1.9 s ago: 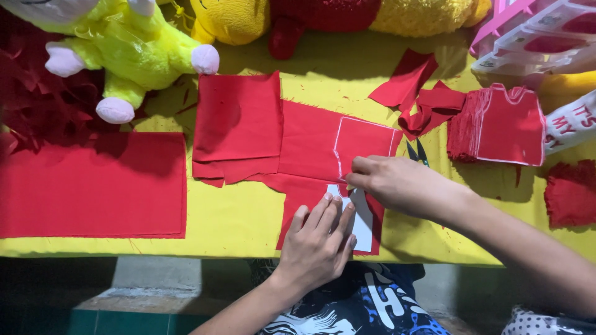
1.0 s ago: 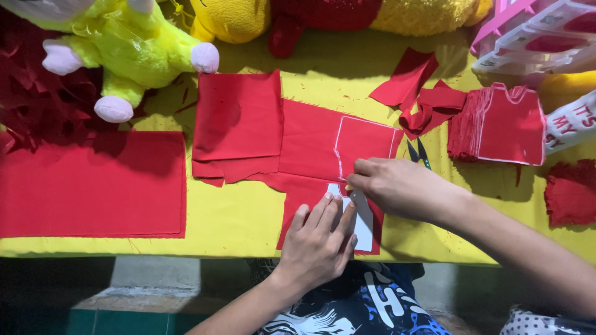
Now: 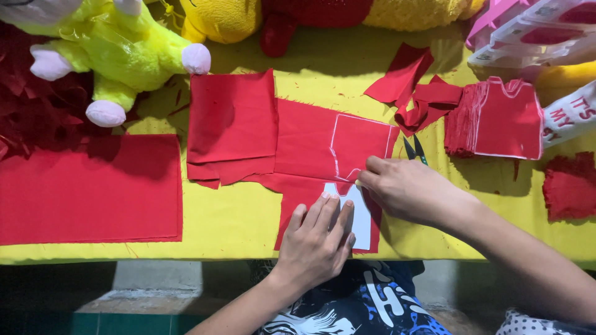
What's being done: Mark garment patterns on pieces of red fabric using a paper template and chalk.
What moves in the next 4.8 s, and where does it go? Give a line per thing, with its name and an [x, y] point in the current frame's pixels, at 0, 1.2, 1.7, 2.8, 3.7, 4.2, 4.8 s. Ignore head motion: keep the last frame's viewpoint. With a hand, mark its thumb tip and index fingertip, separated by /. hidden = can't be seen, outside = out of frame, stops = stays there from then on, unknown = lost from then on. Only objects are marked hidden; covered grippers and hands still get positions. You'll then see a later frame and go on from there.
round yellow tailor's chalk: [359, 182] [366, 185] [366, 192] [378, 210] [372, 233] [373, 238] [341, 243]
left hand: [352, 234]/[349, 202] [350, 241]/[356, 206] [345, 242]/[357, 200] [339, 236]/[364, 213] [340, 231]/[363, 211] [340, 228]/[365, 211] [333, 231]/[365, 208]
right hand: [370, 188]/[375, 188] [368, 197]/[367, 178] [364, 199]/[369, 193] [377, 218]/[376, 203] [372, 247]/[374, 239] [374, 252]/[375, 245] [369, 255]/[369, 246]

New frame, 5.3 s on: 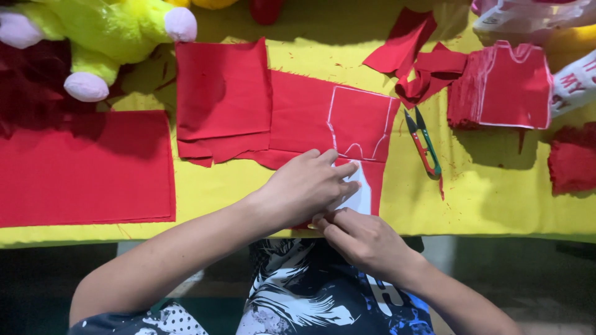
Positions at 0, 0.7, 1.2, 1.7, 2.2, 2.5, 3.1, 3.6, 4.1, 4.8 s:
white paper vest template: [349, 195] [347, 193] [349, 192] [349, 192] [351, 191] [350, 187] [349, 184] [335, 179] [328, 182] [332, 189]
round yellow tailor's chalk: [314, 225] [342, 224] [364, 226] [369, 227] [389, 218] [381, 219] [399, 206] [346, 144] hidden hidden
left hand: [333, 200]/[353, 184] [340, 197]/[355, 181] [340, 200]/[361, 187] [341, 199]/[361, 189] [342, 202]/[366, 191] [334, 212]/[372, 204] [334, 220]/[372, 199] [348, 219]/[363, 198] [343, 216]/[355, 200] [345, 215]/[346, 183]
right hand: [323, 227]/[326, 227] [361, 230]/[349, 224] [390, 234]/[371, 224] [398, 235]/[378, 225] [389, 229]/[387, 207] [378, 226]/[378, 209] [401, 206]/[396, 195] [355, 153]/[351, 142] [331, 150]/[307, 146] [323, 167]/[310, 164]

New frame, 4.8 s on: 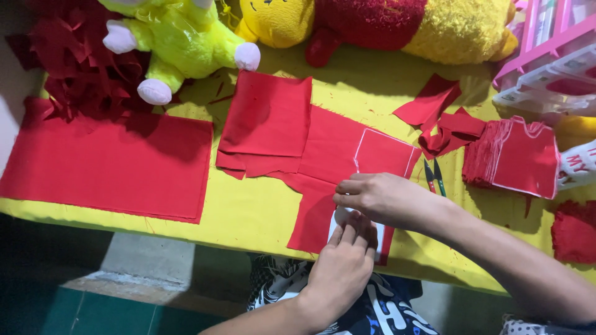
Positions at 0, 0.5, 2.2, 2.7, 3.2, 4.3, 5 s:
white paper vest template: [356, 230] [356, 230] hidden hidden hidden [353, 216] [383, 236]
left hand: [365, 257]/[370, 226] [365, 257]/[368, 240] [380, 257]/[371, 231] unknown
right hand: [352, 208]/[340, 203] [342, 215]/[341, 214] [333, 233]/[333, 237] [329, 240]/[330, 246] [323, 249]/[321, 252] [350, 213]/[330, 209] [421, 194]/[417, 181]

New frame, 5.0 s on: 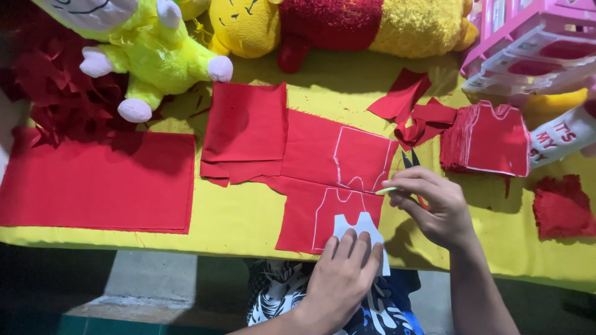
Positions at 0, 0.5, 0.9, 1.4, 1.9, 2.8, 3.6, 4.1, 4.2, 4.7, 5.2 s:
white paper vest template: [359, 242] [368, 247] [358, 214] [334, 155] [367, 147] [368, 79] stops
round yellow tailor's chalk: [386, 191] [411, 200] [404, 207] [405, 206] [418, 198] [393, 92] [373, 78] stops
long red fabric with chalk outlines: [305, 156] [305, 156] [305, 156] [305, 156] [305, 156] [305, 156] [305, 156] [324, 161] [326, 161] [345, 149] [345, 146]
red and green thread snips: [414, 172] [414, 172] [414, 172] [414, 172] [414, 172] hidden hidden [430, 170] [428, 170] hidden hidden
left hand: [367, 259]/[376, 241] [356, 266]/[380, 256] [330, 228]/[356, 211] [307, 160]/[314, 142] [333, 146]/[349, 127] [348, 113]/[358, 101] [330, 118]/[330, 113] [324, 143]/[323, 124] [328, 141]/[325, 128] [354, 130]/[354, 119] [345, 124]/[345, 112]
right hand: [392, 198]/[386, 185] [412, 204]/[407, 196] [403, 216]/[404, 204] [407, 208]/[401, 202] [414, 203]/[411, 194] [392, 103]/[389, 90] [399, 151]/[403, 140] [434, 174]/[427, 155] [437, 171]/[427, 154] [429, 171]/[427, 160] [405, 179]/[412, 175]

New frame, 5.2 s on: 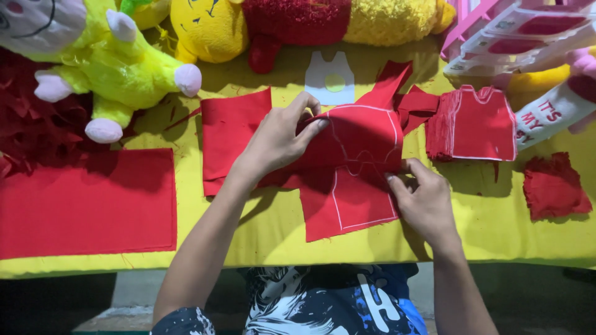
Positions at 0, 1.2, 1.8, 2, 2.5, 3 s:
long red fabric with chalk outlines: [317, 154] [314, 158] [316, 166] stops
red and green thread snips: hidden [399, 212] [389, 242] [384, 247] [386, 242] [385, 240]
left hand: [317, 129]/[316, 116] [355, 193]/[344, 191] [367, 220]/[360, 225] [366, 224]/[366, 225] stops
right hand: [386, 178]/[392, 173] [399, 223]/[389, 200] [393, 250]/[378, 251] [391, 247]/[375, 249] [387, 241]/[375, 249] [387, 242]/[374, 243]

